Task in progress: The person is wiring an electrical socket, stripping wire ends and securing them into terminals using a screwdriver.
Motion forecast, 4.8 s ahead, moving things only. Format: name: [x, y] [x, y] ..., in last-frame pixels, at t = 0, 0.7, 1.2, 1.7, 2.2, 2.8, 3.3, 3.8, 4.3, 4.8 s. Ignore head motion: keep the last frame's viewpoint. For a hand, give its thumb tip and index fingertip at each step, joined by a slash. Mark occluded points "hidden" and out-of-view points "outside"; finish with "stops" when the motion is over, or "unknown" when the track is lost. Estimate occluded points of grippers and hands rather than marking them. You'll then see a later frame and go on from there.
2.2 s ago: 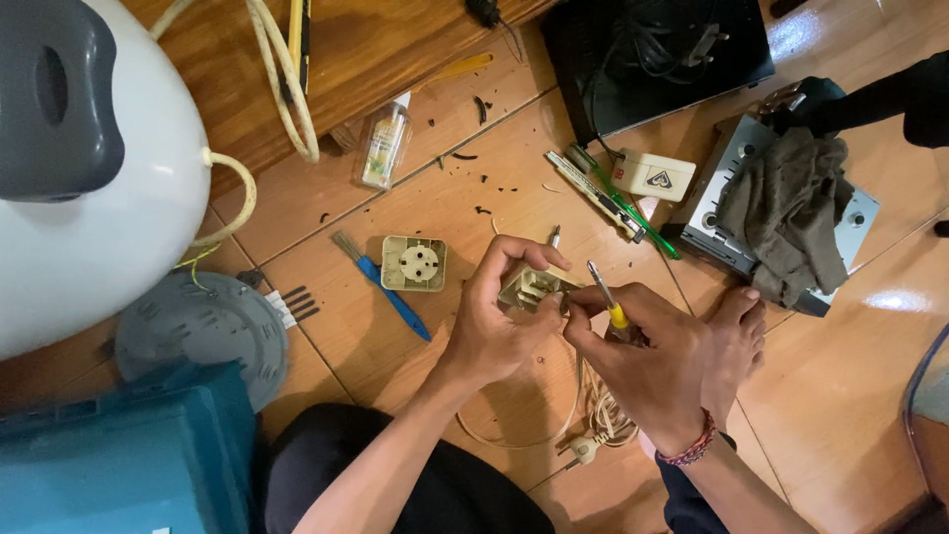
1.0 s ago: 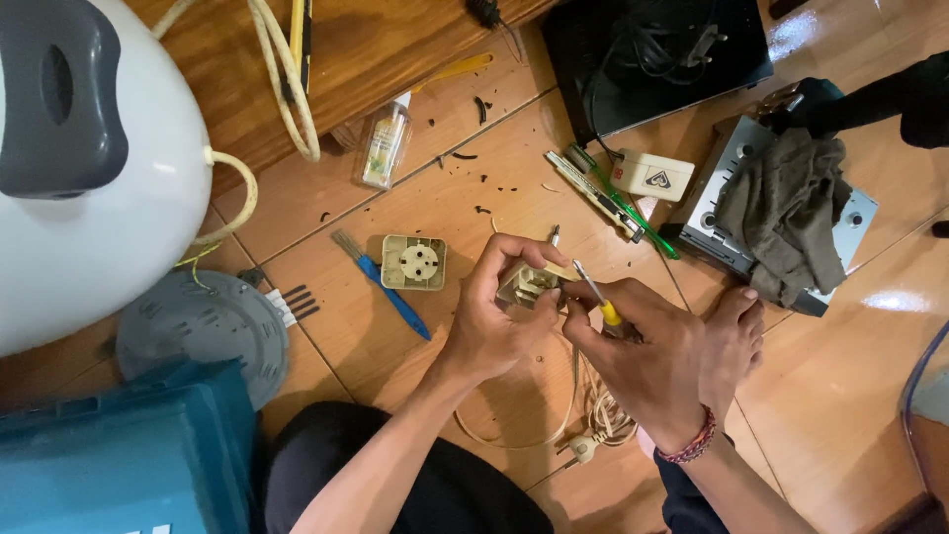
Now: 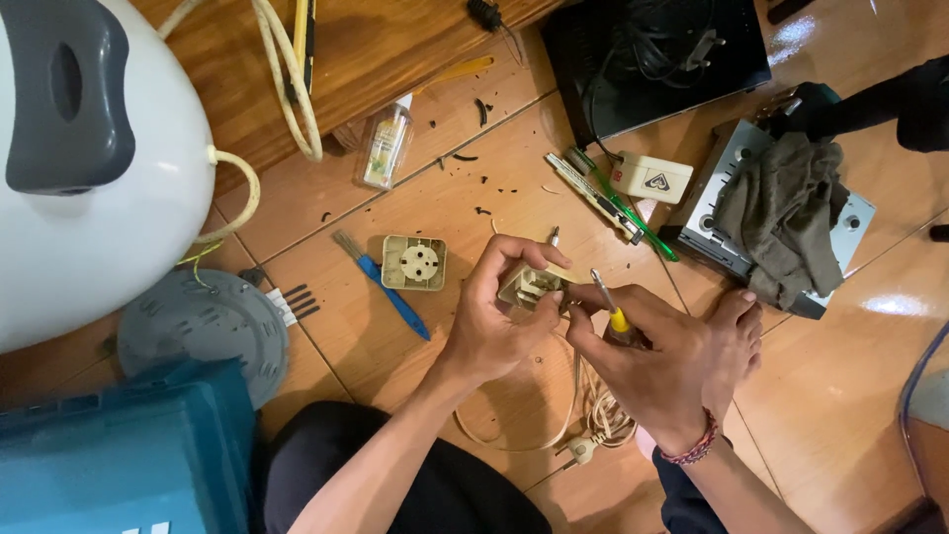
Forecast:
beige socket base with metal terminals: [531, 288] [529, 289] [571, 274] [589, 286] [582, 295] [579, 291] [575, 294] [568, 296] stops
yellow-handled screwdriver: [617, 317] [610, 315] [660, 320] [680, 341] [672, 322] [682, 317] [667, 327] [663, 327] [660, 321] [649, 315]
thin cream power cord with plug: [575, 390] [575, 391] [590, 390] [612, 402] [619, 402] [622, 399] [612, 397] [606, 396] [610, 391] [596, 388]
left hand: [551, 305]/[539, 270] [557, 300]/[544, 273] [591, 296]/[596, 238] [614, 314]/[595, 223] [591, 328]/[599, 224] [582, 321]/[600, 230] [566, 322]/[595, 235] [570, 326]/[598, 255] [560, 322]/[580, 235] [560, 320]/[575, 246]
right hand: [579, 316]/[579, 287] [574, 305]/[571, 297] [604, 311]/[616, 276] [626, 325]/[638, 288] [628, 322]/[636, 283] [621, 317]/[646, 299] [616, 325]/[614, 290] [606, 327]/[608, 298] [609, 324]/[609, 285] [609, 322]/[599, 293]

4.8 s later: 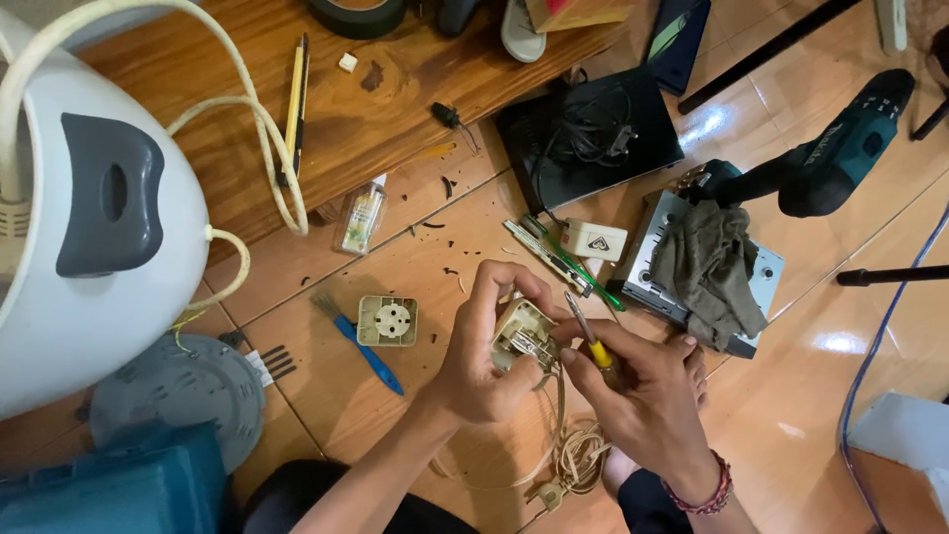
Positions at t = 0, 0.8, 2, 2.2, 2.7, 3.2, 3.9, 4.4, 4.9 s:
beige socket base with metal terminals: [525, 337] [516, 327] [506, 320] [504, 320] [502, 323] [491, 317] [478, 311] [473, 313] [472, 319]
yellow-handled screwdriver: [599, 353] [622, 374] [610, 383] [609, 383] [611, 376] [598, 367] [570, 350] stops
thin cream power cord with plug: [559, 421] [544, 412] [532, 404] [530, 403] [529, 406] [525, 403] [528, 401] [522, 403] [517, 405]
left hand: [523, 360]/[531, 296] [509, 345]/[512, 279] [506, 338]/[511, 281] [503, 338]/[513, 289] [500, 342]/[514, 296] [490, 337]/[497, 292] [473, 326]/[474, 282] [471, 324]/[463, 287] [470, 329]/[466, 300]
right hand: [566, 361]/[557, 336] [620, 415]/[612, 355] [619, 420]/[608, 376] [620, 420]/[603, 379] [632, 411]/[642, 370] [619, 408]/[645, 370] [584, 365]/[619, 376] [575, 375]/[605, 358] [574, 390]/[606, 362]

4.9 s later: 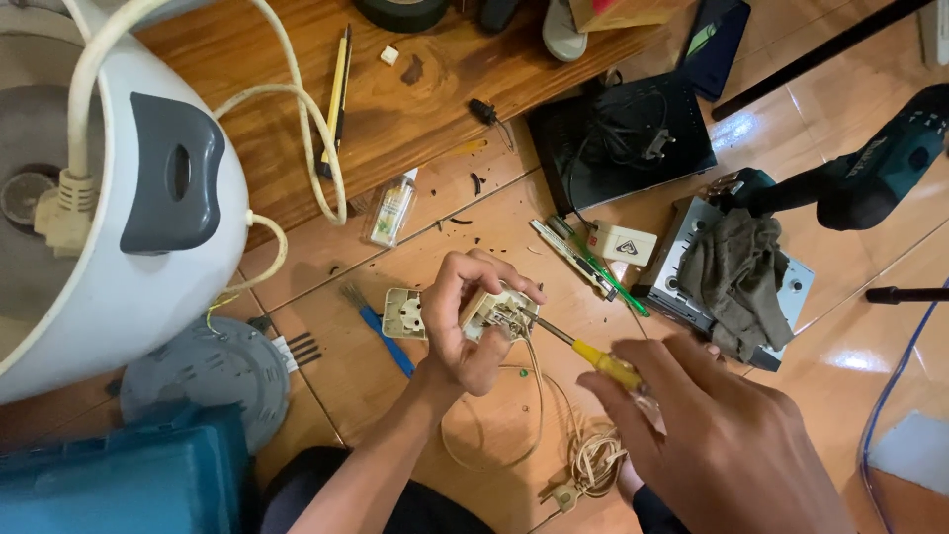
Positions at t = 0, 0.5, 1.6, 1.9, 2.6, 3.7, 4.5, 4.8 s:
yellow-handled screwdriver: [593, 355] [591, 357] [588, 375] [586, 366] [589, 367] [584, 356] stops
left hand: [495, 323]/[493, 293] [499, 319]/[489, 291] [485, 326]/[464, 295] [502, 339]/[495, 309] stops
right hand: [598, 388]/[631, 362] [594, 402]/[627, 345] [622, 421]/[629, 382] [618, 399]/[628, 395] [609, 397]/[627, 376] [594, 385]/[620, 377] [597, 400]/[623, 356] [598, 383]/[621, 360]

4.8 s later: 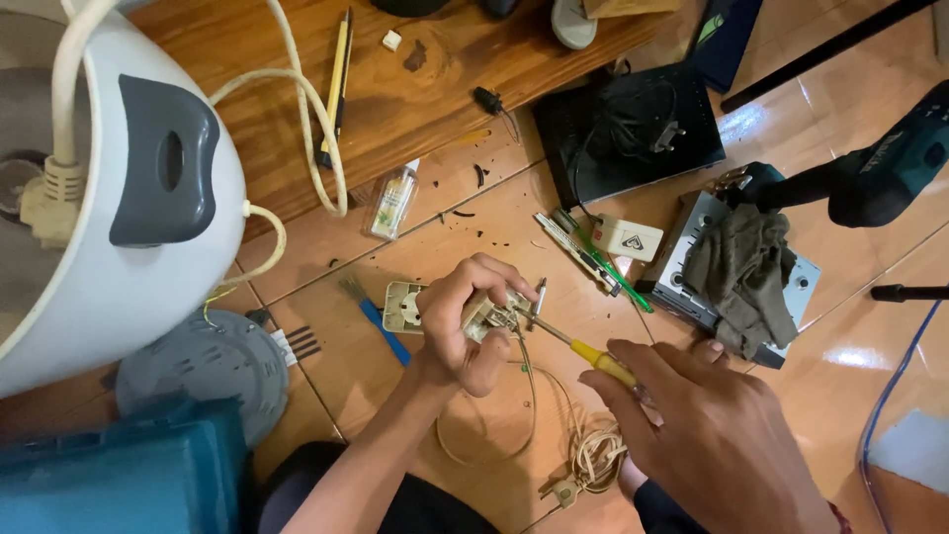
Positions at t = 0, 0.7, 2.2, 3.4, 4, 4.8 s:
right hand: [601, 382]/[625, 359] [581, 391]/[608, 348] [610, 381]/[626, 359] [613, 373]/[600, 361] [599, 379]/[615, 359] [607, 372]/[617, 374]

